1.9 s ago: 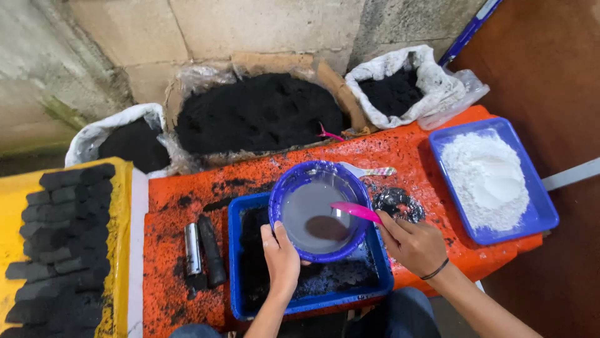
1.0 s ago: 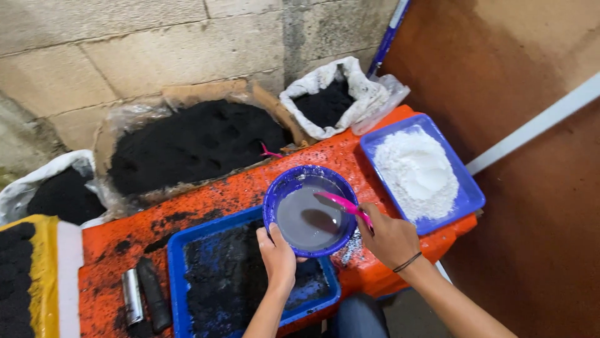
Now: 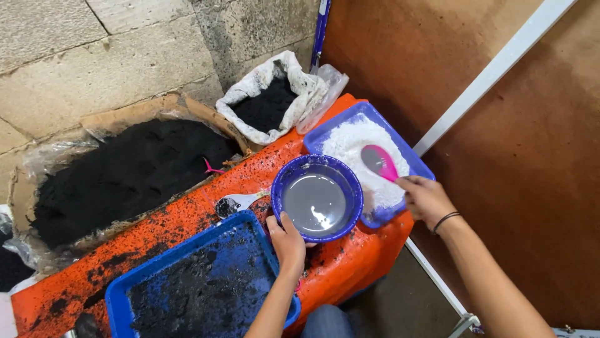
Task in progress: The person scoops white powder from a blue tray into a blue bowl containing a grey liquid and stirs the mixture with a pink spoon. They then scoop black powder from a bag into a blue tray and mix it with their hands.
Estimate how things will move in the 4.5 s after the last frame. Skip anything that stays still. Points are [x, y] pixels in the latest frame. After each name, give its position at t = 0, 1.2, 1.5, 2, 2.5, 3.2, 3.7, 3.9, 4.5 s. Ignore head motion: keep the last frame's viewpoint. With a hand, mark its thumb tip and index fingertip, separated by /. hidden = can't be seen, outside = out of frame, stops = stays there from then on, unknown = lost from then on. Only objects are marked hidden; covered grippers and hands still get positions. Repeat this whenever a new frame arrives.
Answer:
round blue bowl: [317, 198] [311, 194] [290, 196] [212, 249] [176, 285] [178, 287] [171, 290] [175, 291] [165, 292]
pink plastic spoon: [384, 167] [378, 152] [314, 180] [225, 233] [188, 262] [209, 253] [204, 286] stops
left hand: [282, 212]/[287, 218] [277, 208]/[282, 213] [257, 211]/[261, 214] [166, 274]/[179, 276] [127, 319]/[144, 325] [130, 313]/[143, 316] [122, 317]/[137, 309] [121, 318]/[129, 311] [109, 322]/[108, 309]
right hand: [397, 179]/[398, 182] [386, 164]/[392, 166] [323, 188]/[330, 183] [247, 244]/[242, 230] [203, 271]/[205, 253] [220, 261]/[228, 248] [218, 288]/[220, 273] [211, 291]/[212, 278] [219, 292]/[220, 275]

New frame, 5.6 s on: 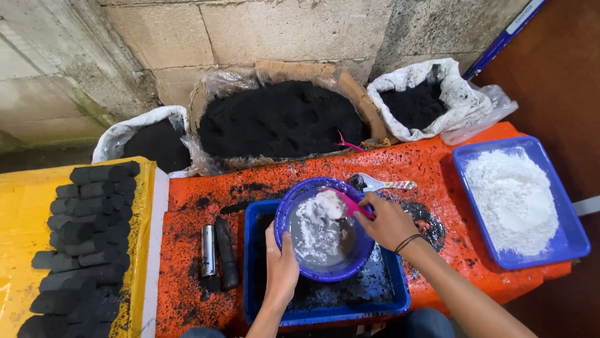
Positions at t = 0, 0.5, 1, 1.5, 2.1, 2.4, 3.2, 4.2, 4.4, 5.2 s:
round blue bowl: [324, 229] [314, 226] [324, 230] [328, 229] [319, 225] [319, 224] [325, 220] [320, 218] [321, 216] [325, 221]
pink plastic spoon: [343, 202] [321, 248] [342, 206] [331, 199] [349, 227] [342, 238] [323, 232] [343, 208] [350, 202] [334, 195]
left hand: [284, 230]/[281, 216] [274, 226]/[267, 217] [285, 229]/[278, 218] [286, 226]/[283, 214] [277, 228]/[271, 218] [280, 228]/[271, 217] [285, 230]/[275, 217] [281, 227]/[271, 217] [278, 226]/[269, 215] [284, 222]/[280, 208]
right hand: [355, 213]/[362, 209] [342, 260]/[346, 253] [359, 218]/[366, 219] [355, 206]/[348, 203] [367, 233]/[368, 230] [354, 246]/[357, 244] [334, 230]/[349, 238] [364, 214]/[370, 222] [373, 212]/[379, 215] [347, 200]/[350, 192]

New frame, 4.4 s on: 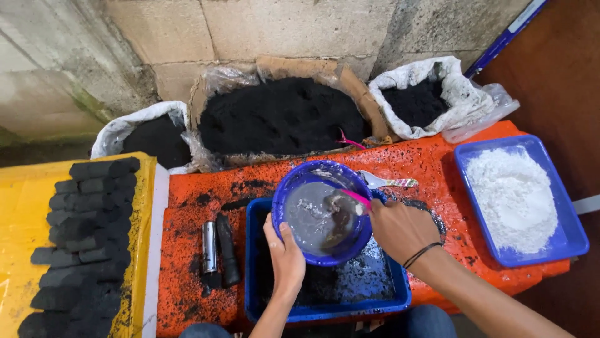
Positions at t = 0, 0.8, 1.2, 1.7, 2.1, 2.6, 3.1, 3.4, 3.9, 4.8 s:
round blue bowl: [323, 213] [327, 218] [330, 224] [310, 213] [323, 216] [318, 215] [322, 217] [322, 217] [328, 218] [330, 221]
pink plastic spoon: [352, 199] [337, 192] [324, 208] [321, 237] [336, 192] [342, 219] [346, 230] [338, 234] [322, 217] [334, 195]
left hand: [281, 223]/[271, 212] [287, 219]/[282, 205] [288, 221]/[285, 208] [270, 219]/[259, 211] [281, 218]/[274, 207] [276, 222]/[269, 212] [284, 225]/[276, 213] [286, 223]/[275, 214] [290, 224]/[278, 212] [288, 223]/[282, 211]
right hand: [376, 209]/[381, 213] [349, 197]/[352, 189] [338, 212]/[339, 207] [350, 242]/[338, 225] [364, 205]/[354, 187] [368, 225]/[372, 230] [358, 235]/[373, 255] [345, 241]/[367, 256] [332, 228]/[336, 235] [361, 206]/[349, 190]

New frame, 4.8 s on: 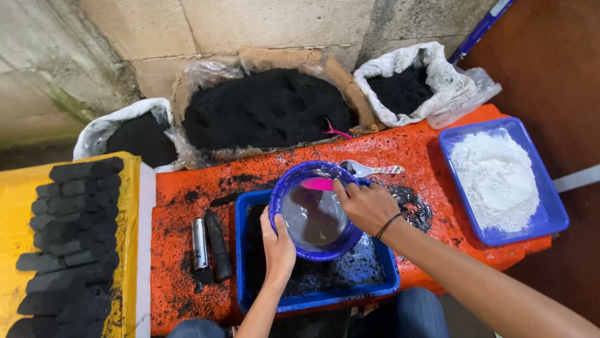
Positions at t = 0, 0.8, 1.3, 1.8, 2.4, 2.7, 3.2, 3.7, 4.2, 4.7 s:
round blue bowl: [318, 210] [317, 216] [319, 214] [316, 205] [307, 204] [305, 205] [307, 210] [307, 214] [307, 212] [311, 216]
pink plastic spoon: [321, 185] [342, 224] [324, 230] [315, 206] [306, 209] [327, 205] [325, 187] [300, 217] [327, 196] [337, 199]
left hand: [276, 215]/[270, 203] [276, 218]/[269, 210] [279, 217]/[270, 207] [276, 213]/[264, 205] [269, 201]/[262, 194] [267, 202]/[259, 196] [269, 206]/[263, 201] [267, 211]/[265, 202] stops
right hand: [348, 194]/[335, 179] [357, 227]/[374, 242] [331, 235]/[348, 252] [321, 213]/[335, 232] [332, 217]/[317, 202] [358, 217]/[343, 199] [337, 197]/[337, 193] [320, 222]/[319, 222] [361, 207]/[338, 190] [362, 211]/[360, 208]

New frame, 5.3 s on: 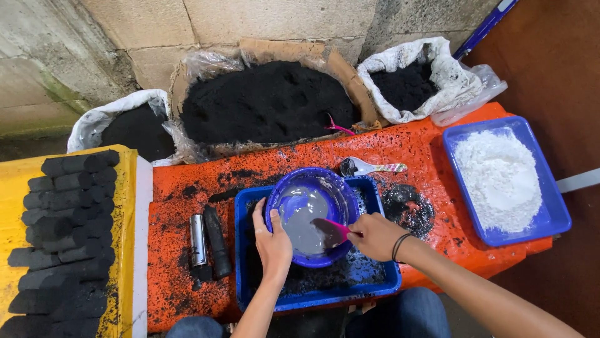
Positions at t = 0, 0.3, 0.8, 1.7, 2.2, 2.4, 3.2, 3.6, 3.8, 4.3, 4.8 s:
round blue bowl: [312, 217] [308, 204] [308, 202] [304, 200] [309, 203] [310, 204] [313, 204] [316, 204] [315, 208] [306, 206] [313, 209]
pink plastic spoon: [337, 230] [318, 225] [307, 209] [323, 188] [317, 189] [323, 188] [344, 191] [338, 182] [325, 185] [309, 223] [331, 185]
right hand: [347, 234]/[369, 246] [325, 232]/[345, 248] [314, 213]/[308, 222] [348, 198]/[340, 186] [347, 203]/[334, 187] [348, 199]/[341, 186] [358, 212]/[364, 208] [352, 193]/[352, 188] [341, 194]/[340, 189] [340, 229]/[328, 218] [358, 200]/[350, 190]

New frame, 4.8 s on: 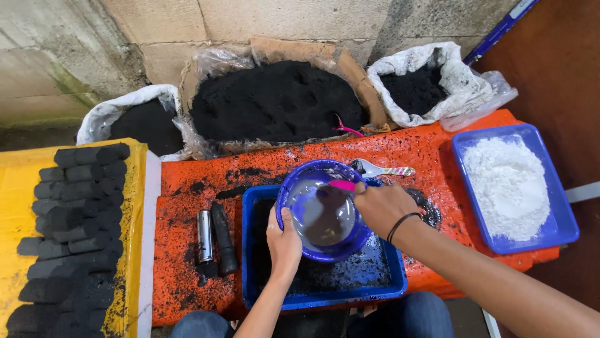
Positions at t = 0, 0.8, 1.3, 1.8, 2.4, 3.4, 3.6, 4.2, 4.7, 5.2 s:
pink plastic spoon: [343, 187] [349, 235] [326, 226] [318, 196] [338, 193] [333, 181] [343, 196] [345, 231] [325, 222] [329, 209]
right hand: [370, 203]/[363, 193] [360, 240]/[384, 248] [337, 235]/[339, 248] [338, 210]/[334, 198] [374, 204]/[355, 188] [363, 195]/[353, 184] [371, 209]/[366, 203] [365, 237]/[370, 250] [334, 227]/[330, 229] [340, 208]/[348, 219]

